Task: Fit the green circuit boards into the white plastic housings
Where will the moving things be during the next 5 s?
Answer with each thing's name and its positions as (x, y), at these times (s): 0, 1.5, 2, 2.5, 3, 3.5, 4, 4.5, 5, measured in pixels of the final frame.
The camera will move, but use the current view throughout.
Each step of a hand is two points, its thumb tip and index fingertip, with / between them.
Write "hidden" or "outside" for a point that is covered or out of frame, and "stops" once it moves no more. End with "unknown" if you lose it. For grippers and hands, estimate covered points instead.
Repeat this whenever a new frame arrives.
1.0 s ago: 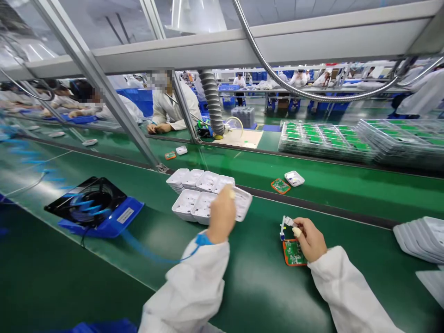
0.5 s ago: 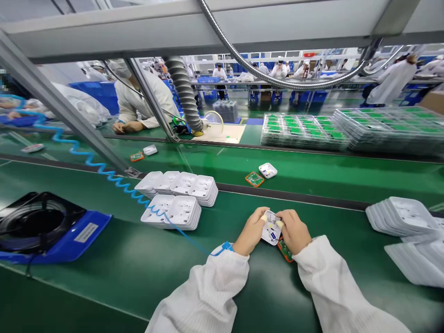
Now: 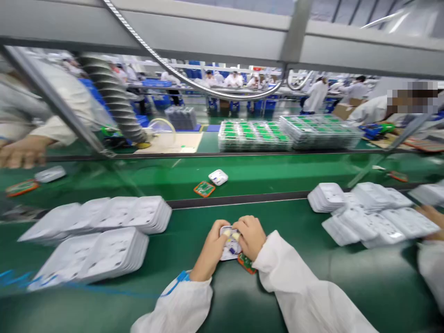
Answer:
white plastic housing: (230, 242) (227, 243) (227, 243) (225, 243) (226, 241) (228, 244) (230, 241) (238, 239) (240, 201)
green circuit board with orange rim: (246, 263) (251, 235) (250, 236) (249, 235) hidden hidden hidden (256, 264) (252, 223)
left hand: (229, 233)/(230, 227) (229, 230)/(233, 222) (229, 230)/(233, 224) (228, 232)/(234, 224) (226, 230)/(232, 222) (226, 230)/(234, 222) (228, 229)/(235, 222) (228, 228)/(234, 224) (216, 219)/(218, 215)
right hand: (239, 234)/(234, 227) (240, 237)/(237, 239) (240, 236)/(237, 238) (240, 238)/(237, 241) (240, 240)/(239, 234) (238, 239)/(243, 239) (239, 238)/(244, 234) (236, 244)/(236, 229) (244, 192)/(247, 191)

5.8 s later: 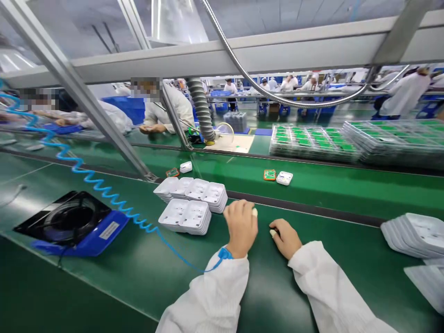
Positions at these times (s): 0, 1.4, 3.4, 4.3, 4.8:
white plastic housing: (236, 205) (257, 216) stops
left hand: (252, 212)/(253, 206) (302, 255)/(311, 246) (308, 263)/(312, 260) (309, 268)/(310, 259) (309, 265)/(308, 259)

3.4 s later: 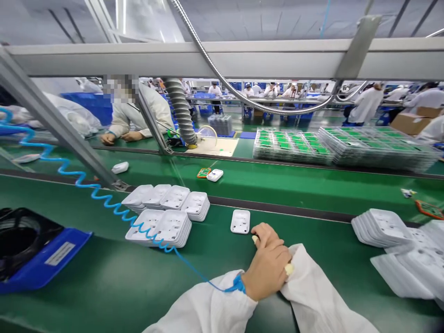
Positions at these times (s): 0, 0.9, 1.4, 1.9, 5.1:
left hand: (289, 266)/(293, 262) (290, 271)/(291, 262) (290, 268)/(290, 261) (279, 234)/(295, 224) (275, 236)/(271, 220)

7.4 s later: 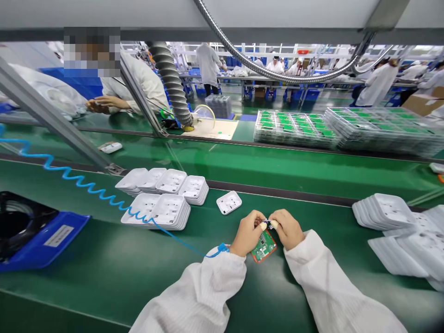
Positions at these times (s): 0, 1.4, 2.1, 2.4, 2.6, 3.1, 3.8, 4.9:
white plastic housing: (229, 203) (231, 212) (244, 229) (242, 237) (236, 234) (237, 231) (238, 230) (233, 230)
green circuit board with orange rim: (264, 246) (246, 261) (258, 250) (260, 257) (251, 253) (267, 232) (268, 229) hidden
left hand: (263, 225)/(265, 223) (231, 207)/(235, 200) (254, 221)/(258, 211) (254, 220)/(258, 214) (249, 218)/(254, 213) (250, 213)/(256, 210) (251, 214)/(257, 210) (247, 213)/(253, 206)
right hand: (274, 221)/(269, 223) (254, 226)/(251, 223) (268, 218)/(261, 215) (263, 217)/(262, 214) (259, 222)/(259, 216) (259, 222)/(258, 223) (262, 222)/(261, 222) (262, 225)/(262, 224)

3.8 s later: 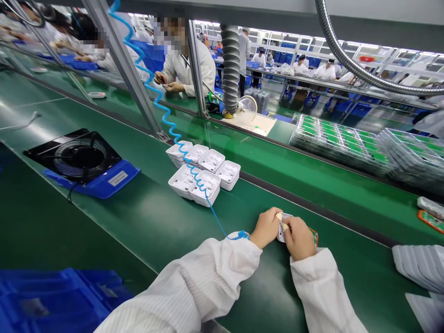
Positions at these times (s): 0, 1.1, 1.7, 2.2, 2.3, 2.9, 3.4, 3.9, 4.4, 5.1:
white plastic housing: (284, 228) (288, 225) (312, 236) (317, 210) (330, 180) (366, 162) stops
green circuit board with orange rim: (313, 238) hidden hidden (341, 237) (330, 206) (330, 167) stops
white plastic housing: (228, 171) (228, 171) (228, 171) (228, 171) (228, 171) (228, 170) (255, 195) stops
left hand: (278, 215)/(284, 213) (274, 212)/(280, 208) (283, 220)/(294, 219) (273, 205)/(278, 204) (271, 205)/(275, 204) (246, 184)/(243, 177) (271, 211)/(272, 201) (298, 240)/(303, 228) (298, 237)/(294, 240) (295, 234)/(291, 239)
right hand: (287, 227)/(284, 227) (286, 230)/(285, 229) (288, 236)/(287, 224) (303, 209)/(304, 207) (319, 192)/(324, 190) (289, 220)/(286, 214) (289, 221)/(286, 215) (288, 223)/(286, 212) (286, 224)/(282, 217) (282, 226)/(281, 219)

